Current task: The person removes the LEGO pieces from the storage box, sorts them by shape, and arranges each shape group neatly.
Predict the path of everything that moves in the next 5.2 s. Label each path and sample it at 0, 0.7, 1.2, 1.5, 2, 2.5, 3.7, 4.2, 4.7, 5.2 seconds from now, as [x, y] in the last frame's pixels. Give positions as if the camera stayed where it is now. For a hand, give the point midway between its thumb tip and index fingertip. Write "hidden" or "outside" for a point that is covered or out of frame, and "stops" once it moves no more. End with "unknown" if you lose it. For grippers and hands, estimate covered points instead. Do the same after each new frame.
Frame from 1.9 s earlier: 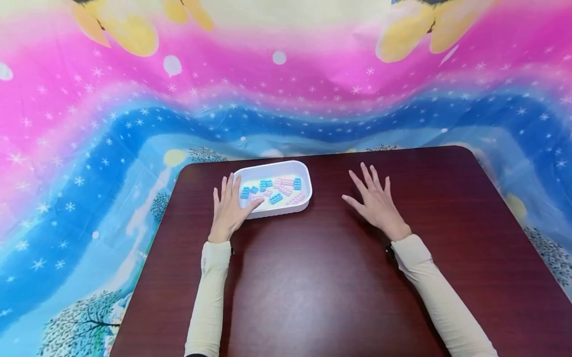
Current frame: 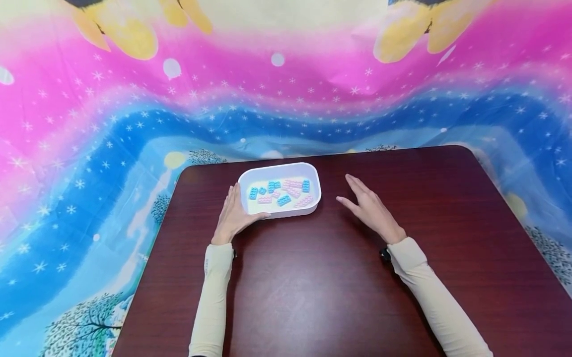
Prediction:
white plastic storage box: [280, 190] [302, 194] stops
blue rectangular LEGO brick: [284, 200] [284, 200] [284, 200] [284, 200] [284, 200] [284, 200] [305, 205] [304, 205] [306, 199] [315, 192]
left hand: [254, 198] [275, 200] stops
right hand: [346, 187] [343, 188] [334, 189] [327, 192] [316, 196] [308, 200] [306, 206] [306, 205] [307, 198] [315, 190]

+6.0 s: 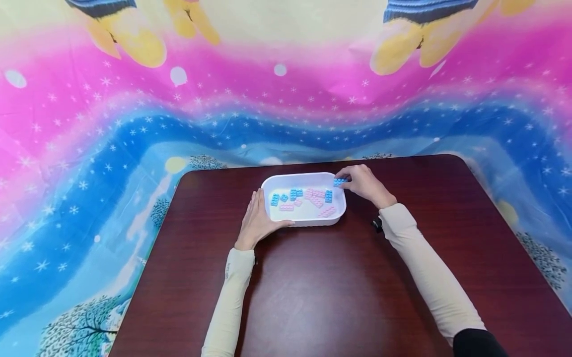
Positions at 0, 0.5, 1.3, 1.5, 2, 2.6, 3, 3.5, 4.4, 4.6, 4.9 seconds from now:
blue rectangular LEGO brick: [340, 182] [353, 180] [370, 182] [370, 186] [370, 190] stops
right hand: [341, 182] [354, 179] [372, 181] [373, 185] [372, 189] [373, 192] [373, 193] [371, 190] [366, 176] [362, 174] [356, 174]

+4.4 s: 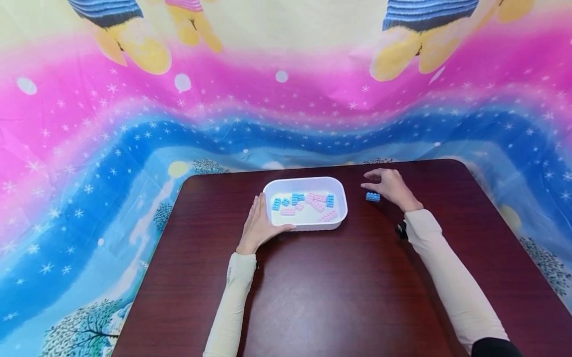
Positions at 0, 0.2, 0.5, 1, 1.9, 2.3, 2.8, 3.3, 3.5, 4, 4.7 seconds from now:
right hand: [367, 180] [363, 178] [356, 178] [344, 179] [319, 190] [307, 195] [297, 203] [290, 207] [290, 209] stops

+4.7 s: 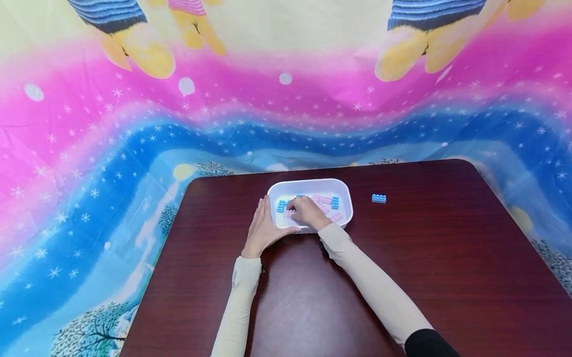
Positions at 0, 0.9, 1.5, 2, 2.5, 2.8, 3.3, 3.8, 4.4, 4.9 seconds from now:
pink rectangular LEGO brick: [290, 213] [292, 208] [301, 202] [314, 195] [336, 185] [351, 183] [361, 189] [360, 196] stops
right hand: [293, 214] [292, 207] [300, 202] [313, 194] [337, 184] [352, 182] [362, 188] [360, 194] stops

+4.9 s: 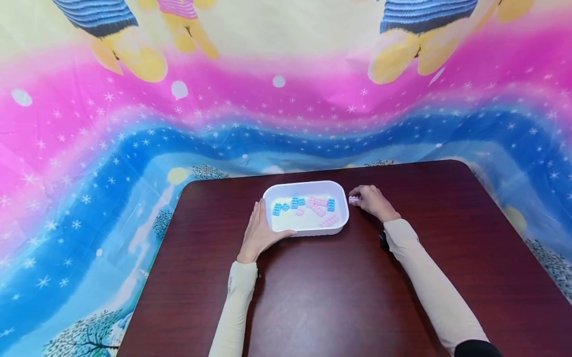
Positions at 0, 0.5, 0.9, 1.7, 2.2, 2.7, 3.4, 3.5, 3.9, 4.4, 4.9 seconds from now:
right hand: [355, 198] [357, 190] [350, 181] [329, 188] [320, 198] [317, 207] [319, 211] [319, 211] [319, 211] [319, 212] [320, 205]

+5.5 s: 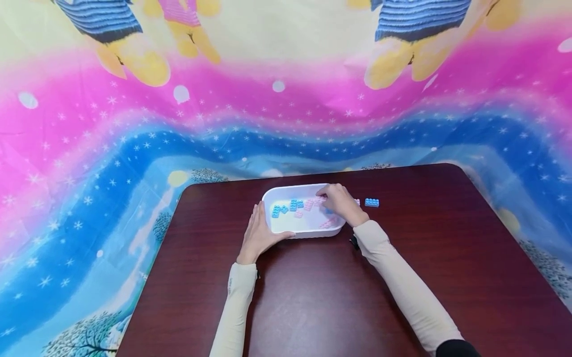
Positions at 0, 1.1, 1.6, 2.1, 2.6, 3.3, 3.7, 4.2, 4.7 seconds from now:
pink rectangular LEGO brick: [320, 199] [355, 201] [356, 210] [354, 213] [354, 214] [355, 214] [355, 214] [355, 214] hidden
right hand: [323, 198] [358, 199] [357, 209] [355, 213] [354, 213] [357, 209] [357, 197] [342, 195] [327, 196]

